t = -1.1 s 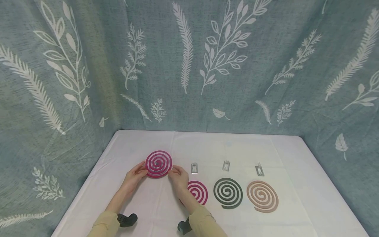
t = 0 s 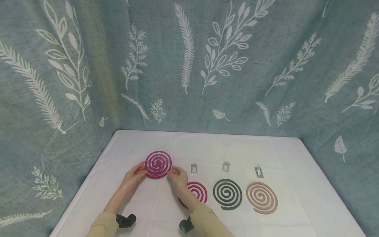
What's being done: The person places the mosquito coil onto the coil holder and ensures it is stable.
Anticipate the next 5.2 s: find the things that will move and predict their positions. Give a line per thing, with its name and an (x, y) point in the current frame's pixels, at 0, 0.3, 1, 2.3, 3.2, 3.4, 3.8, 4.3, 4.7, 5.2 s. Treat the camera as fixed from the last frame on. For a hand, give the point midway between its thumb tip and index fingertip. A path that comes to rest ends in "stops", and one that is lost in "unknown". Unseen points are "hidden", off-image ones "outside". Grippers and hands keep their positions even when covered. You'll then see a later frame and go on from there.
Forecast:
left hand: (140, 165) (139, 165) (134, 165) (168, 159) (178, 179) (179, 183) (178, 187) stops
right hand: (163, 168) (163, 169) (170, 168) (191, 172) (198, 182) (198, 184) (198, 187) (198, 188) stops

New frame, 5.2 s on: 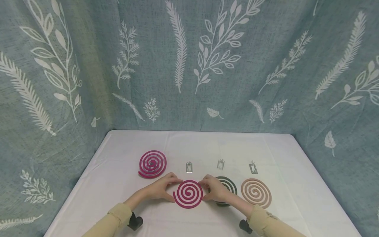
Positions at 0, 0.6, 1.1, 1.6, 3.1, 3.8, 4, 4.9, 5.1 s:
magenta spiral mosquito coil: (189, 194) (189, 193) (189, 192) (188, 192) (188, 192) (189, 190) (189, 190) (190, 184) (190, 179)
left hand: (173, 189) (173, 189) (174, 187) (174, 188) (174, 187) (174, 186) (174, 186) (174, 181) (174, 177)
right hand: (192, 189) (192, 189) (192, 189) (192, 188) (191, 187) (191, 185) (191, 185) (194, 180) (194, 176)

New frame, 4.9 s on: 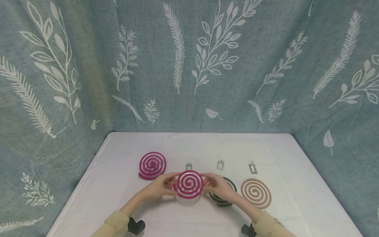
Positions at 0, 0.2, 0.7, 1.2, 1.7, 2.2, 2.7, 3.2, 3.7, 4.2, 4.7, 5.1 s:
magenta spiral mosquito coil: (189, 184) (190, 180) (190, 169) (190, 160) (190, 153) (189, 150) (190, 150) (190, 152) (189, 151) (189, 154) (189, 156) (188, 157)
left hand: (173, 181) (173, 177) (173, 168) (172, 160) (170, 154) (170, 153) (171, 154) (172, 154) (171, 154) (172, 157) (172, 159) (171, 160)
right hand: (193, 180) (194, 176) (196, 166) (196, 157) (196, 152) (194, 150) (193, 151) (192, 153) (192, 153) (192, 155) (192, 158) (191, 159)

